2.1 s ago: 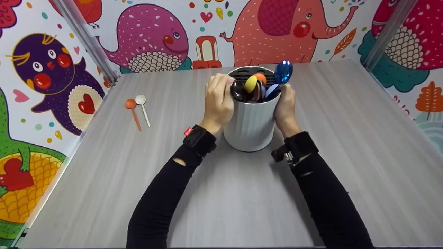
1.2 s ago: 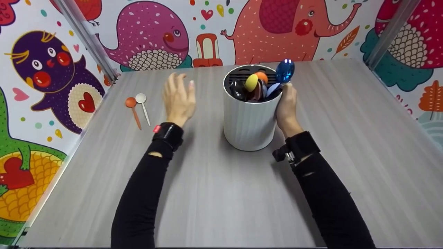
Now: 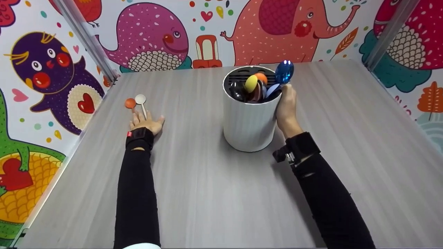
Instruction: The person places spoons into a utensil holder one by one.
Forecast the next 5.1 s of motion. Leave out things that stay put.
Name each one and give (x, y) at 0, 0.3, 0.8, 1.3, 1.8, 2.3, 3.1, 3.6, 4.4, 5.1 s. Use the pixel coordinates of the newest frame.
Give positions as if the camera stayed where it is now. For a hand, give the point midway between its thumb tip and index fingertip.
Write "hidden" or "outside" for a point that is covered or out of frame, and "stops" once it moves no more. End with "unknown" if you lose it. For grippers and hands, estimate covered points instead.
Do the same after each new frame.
white plastic spoon: (143, 109) (145, 108) (168, 112) (182, 118) (182, 122) (182, 122) (191, 109) (192, 100) (196, 82) (211, 89)
orange plastic spoon: (133, 110) (136, 110) (156, 116) (167, 123) (163, 114) stops
left hand: (154, 116) (157, 118) (177, 126) (190, 136) (191, 131) (183, 105) (190, 113) (195, 104) (206, 86) (205, 67)

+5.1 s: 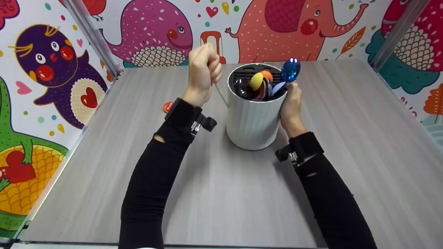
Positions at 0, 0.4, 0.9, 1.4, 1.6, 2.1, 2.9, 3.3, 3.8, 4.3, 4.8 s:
white plastic spoon: (217, 86) (220, 72) (226, 68) hidden hidden hidden (256, 87) stops
left hand: (210, 64) (212, 42) (215, 34) (228, 62) (239, 67) (248, 70) (247, 72) (247, 70) (235, 70) (205, 72) (182, 81)

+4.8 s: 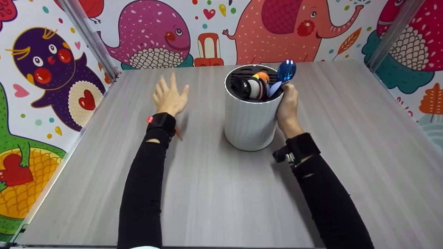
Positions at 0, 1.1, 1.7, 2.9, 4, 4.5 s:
orange plastic spoon: (178, 132) (179, 139) hidden (200, 116) (215, 60) (224, 63)
left hand: (180, 83) (180, 115) (196, 119) (207, 76) (207, 20) (220, 30)

